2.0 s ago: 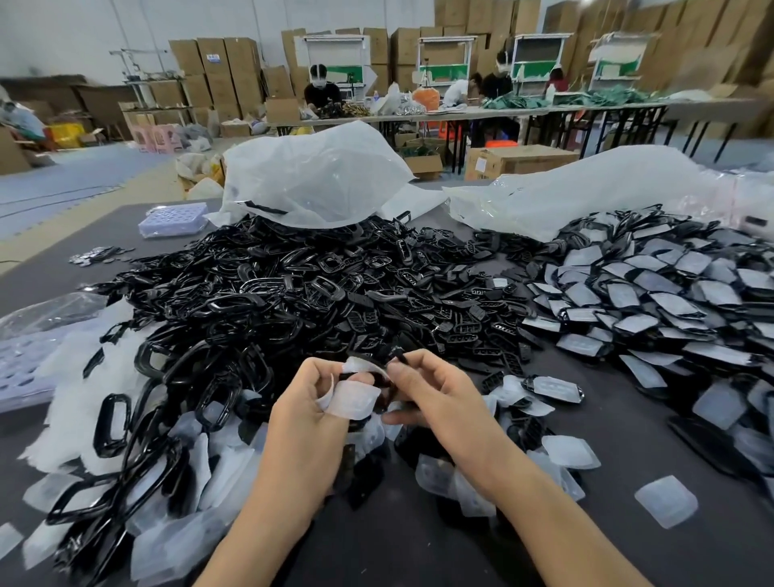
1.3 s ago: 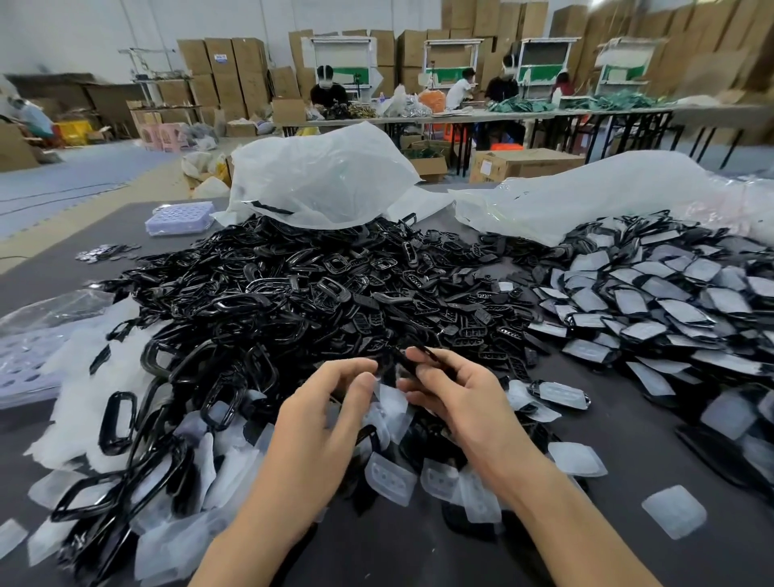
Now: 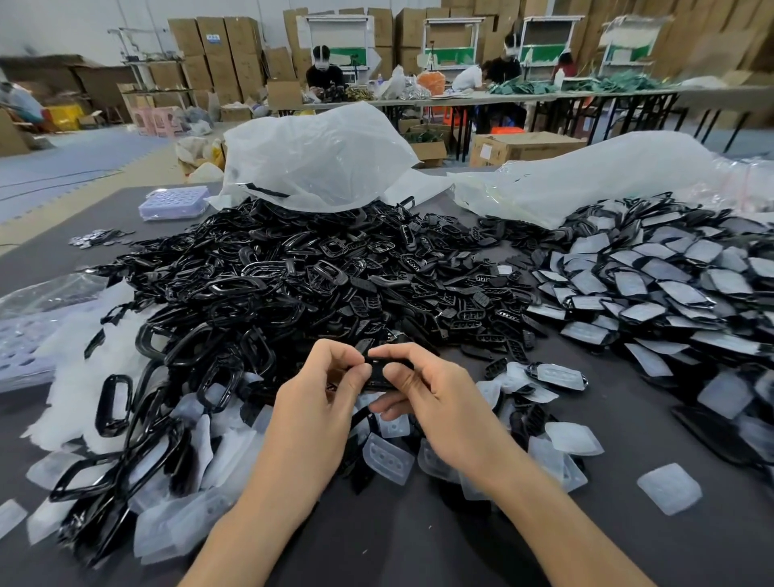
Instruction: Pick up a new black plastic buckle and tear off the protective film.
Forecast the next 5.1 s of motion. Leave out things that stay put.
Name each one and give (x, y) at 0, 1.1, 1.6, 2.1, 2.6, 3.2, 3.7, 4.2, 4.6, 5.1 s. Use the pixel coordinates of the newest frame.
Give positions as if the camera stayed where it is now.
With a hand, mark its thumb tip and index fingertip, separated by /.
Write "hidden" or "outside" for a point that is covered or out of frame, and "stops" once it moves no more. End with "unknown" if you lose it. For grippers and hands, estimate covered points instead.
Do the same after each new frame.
black plastic buckle: (382, 372) (389, 364) (395, 361) (430, 335) (442, 326) (419, 338) (422, 343) (402, 352) (379, 361) (400, 365)
translucent film cover: hidden hidden hidden hidden (383, 391) (378, 380) (411, 385) (385, 375) (375, 362) (395, 366)
left hand: (365, 366)/(363, 368) (371, 365)/(382, 343) (344, 349)/(364, 337) (396, 383)/(395, 374) (392, 394)/(390, 383) (373, 366)/(382, 347) (387, 379)/(417, 374) (369, 360)/(377, 355) (359, 357)/(358, 349) (386, 372)/(388, 365)
right hand: (388, 362)/(366, 352) (386, 371)/(378, 358) (399, 361)/(390, 353) (426, 334)/(422, 323) (443, 327)/(439, 320) (417, 336)/(407, 330) (419, 342)/(415, 326) (388, 361)/(384, 344) (380, 364)/(373, 344) (395, 362)/(383, 352)

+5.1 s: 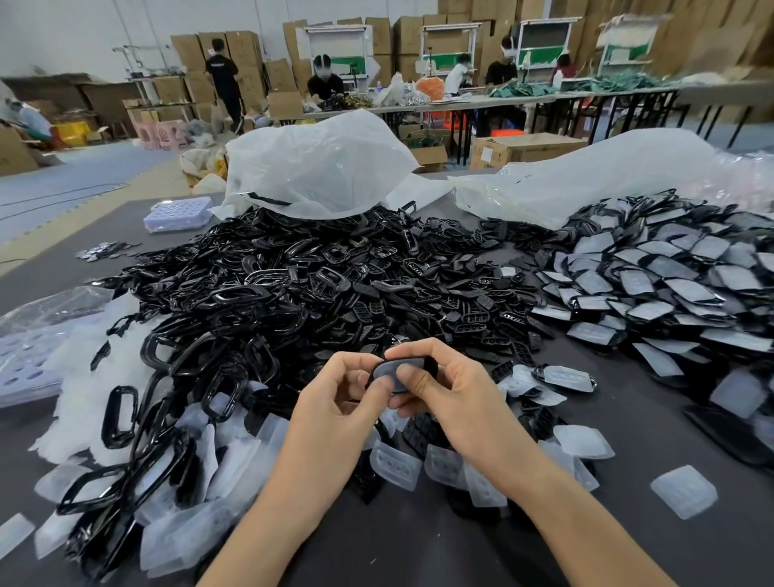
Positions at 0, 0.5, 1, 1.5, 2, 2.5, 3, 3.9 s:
black plastic buckle: (403, 372) (407, 375) (396, 373) (412, 385) (431, 384) (437, 378) (422, 395) (636, 269)
translucent film cover: (398, 373) (402, 376) (394, 374) (411, 387) (432, 386) (437, 378) (422, 397) (636, 269)
left hand: (389, 379)/(391, 371) (378, 377)/(394, 369) (371, 375)/(388, 374) (388, 379)/(408, 363) (396, 393)/(416, 364) (423, 444)/(460, 403) (367, 390)/(386, 367) (408, 395)/(422, 385)
right hand: (398, 368)/(385, 358) (397, 372)/(387, 360) (406, 362)/(390, 359) (391, 374)/(396, 374) (409, 359)/(427, 369) (420, 354)/(436, 366) (405, 368)/(416, 381) (642, 272)/(623, 266)

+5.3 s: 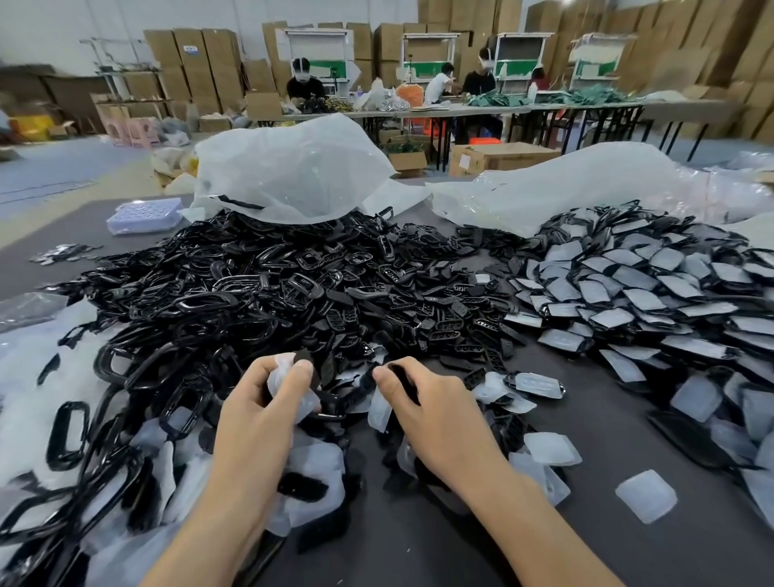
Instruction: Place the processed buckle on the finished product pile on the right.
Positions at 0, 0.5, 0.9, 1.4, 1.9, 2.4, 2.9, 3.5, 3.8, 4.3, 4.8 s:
black plastic buckle: hidden (332, 433) (336, 437) (367, 370) (409, 347) (369, 369) (357, 378) (431, 339) (425, 341) (417, 343) (383, 359)
black plastic insert: (302, 366) (293, 366) (298, 370) (297, 358) (319, 359) (339, 372) (353, 379) (424, 339) (418, 341) (411, 343) (378, 359)
left hand: (311, 363)/(309, 384) (293, 360)/(289, 347) (288, 362)/(294, 367) (301, 359)/(313, 341) (320, 368)/(329, 333) (349, 385)/(360, 376) (345, 383)/(356, 369) (369, 455)/(378, 427) (366, 412)/(371, 411) (365, 405)/(386, 373) (351, 382)/(362, 377)
right hand: (381, 367)/(385, 375) (321, 445)/(332, 415) (327, 447)/(334, 424) (375, 358)/(370, 365) (399, 351)/(402, 312) (382, 352)/(348, 350) (361, 375)/(337, 364) (438, 335)/(428, 326) (430, 335)/(419, 325) (414, 342)/(415, 330) (379, 364)/(379, 347)

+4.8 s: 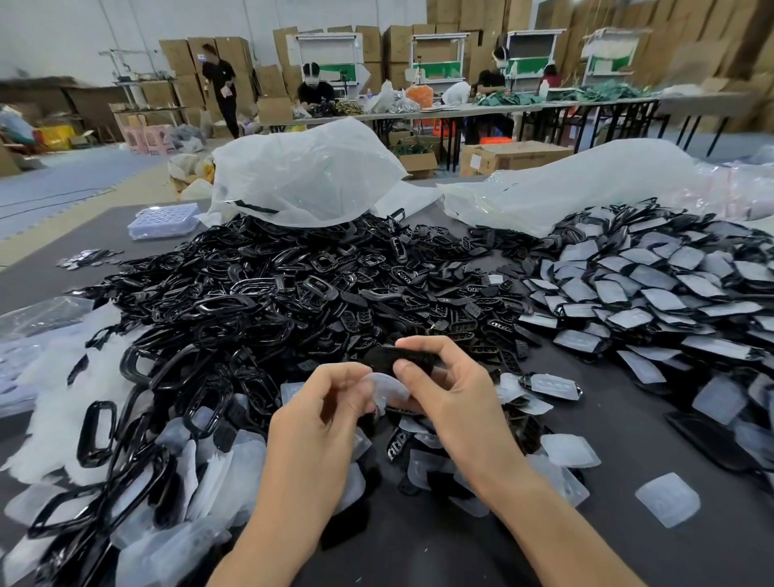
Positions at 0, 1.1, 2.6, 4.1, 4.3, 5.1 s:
black plastic buckle: (399, 359) (391, 380) (383, 383) (400, 370) (397, 381) (386, 383)
translucent film cover: (386, 390) (387, 381) (378, 384) (400, 371) (396, 381) (384, 383)
left hand: (368, 383)/(378, 378) (359, 383)/(365, 376) (349, 385)/(373, 375) (370, 393)/(381, 362) (363, 388)/(384, 360) (360, 386)/(370, 390)
right hand: (395, 365)/(394, 348) (371, 385)/(370, 361) (381, 378)/(371, 362) (396, 372)/(383, 350) (384, 382)/(372, 361) (377, 380)/(372, 362)

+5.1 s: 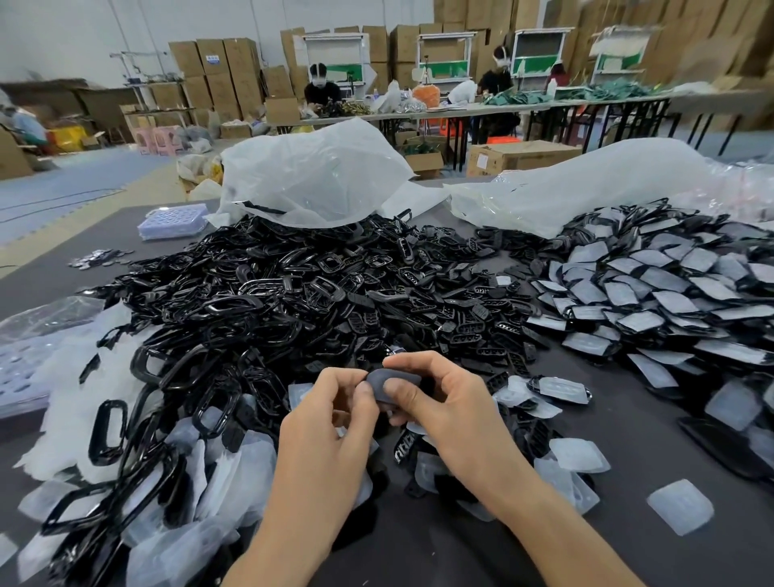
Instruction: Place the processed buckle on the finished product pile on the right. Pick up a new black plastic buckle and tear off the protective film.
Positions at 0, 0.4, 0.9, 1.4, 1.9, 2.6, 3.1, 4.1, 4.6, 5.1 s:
black plastic buckle: (394, 385) (398, 381) (395, 383) (410, 410) (434, 389) (396, 392) (658, 248) hidden hidden hidden
translucent film cover: (392, 385) (393, 382) (392, 384) (410, 411) (434, 389) (395, 392) (658, 248) hidden hidden hidden
left hand: (368, 388)/(379, 392) (373, 383)/(385, 388) (372, 388)/(389, 390) (392, 398)/(417, 378) (425, 449)/(455, 411) (375, 387)/(386, 389) (413, 418)/(414, 400) (401, 408)/(393, 413) (349, 383)/(356, 381) (342, 372)/(353, 354)
right hand: (385, 382)/(381, 364) (388, 378)/(381, 365) (396, 373)/(386, 369) (392, 393)/(403, 399) (418, 367)/(445, 383) (391, 383)/(377, 374) (657, 249)/(663, 243) (418, 371)/(402, 372) (382, 299)/(392, 268) (420, 334)/(406, 333)

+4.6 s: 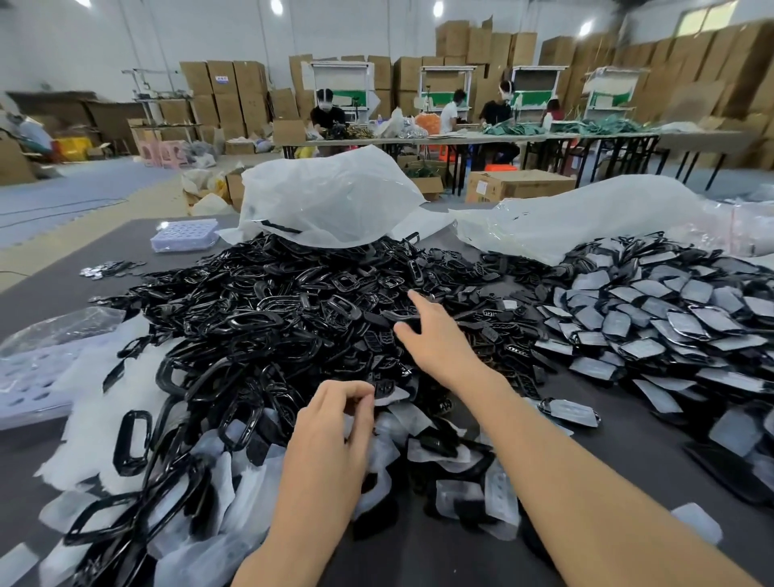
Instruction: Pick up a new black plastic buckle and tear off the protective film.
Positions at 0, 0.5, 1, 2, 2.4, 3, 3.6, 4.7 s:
black plastic buckle: hidden (444, 353) (409, 390) (444, 375) (453, 371) (434, 378) (421, 397) (424, 403)
translucent film cover: hidden hidden hidden hidden (387, 419) (420, 413) (401, 403) (416, 404)
black plastic insert: hidden (383, 384) (395, 391) (439, 374) (447, 368) (428, 377) hidden hidden
left hand: (374, 401)/(380, 400) (366, 390)/(378, 373) (385, 391)/(387, 395) (396, 442)/(393, 421) (378, 398)/(389, 399) (395, 404)/(424, 399) (384, 398)/(384, 399) (391, 414)/(422, 383)
right hand: (397, 320)/(406, 290) (436, 355)/(423, 354) (432, 372)/(409, 358) (453, 378)/(450, 369) (455, 374)/(451, 363) (438, 383)/(432, 369) (411, 399)/(403, 383) (404, 407)/(404, 388)

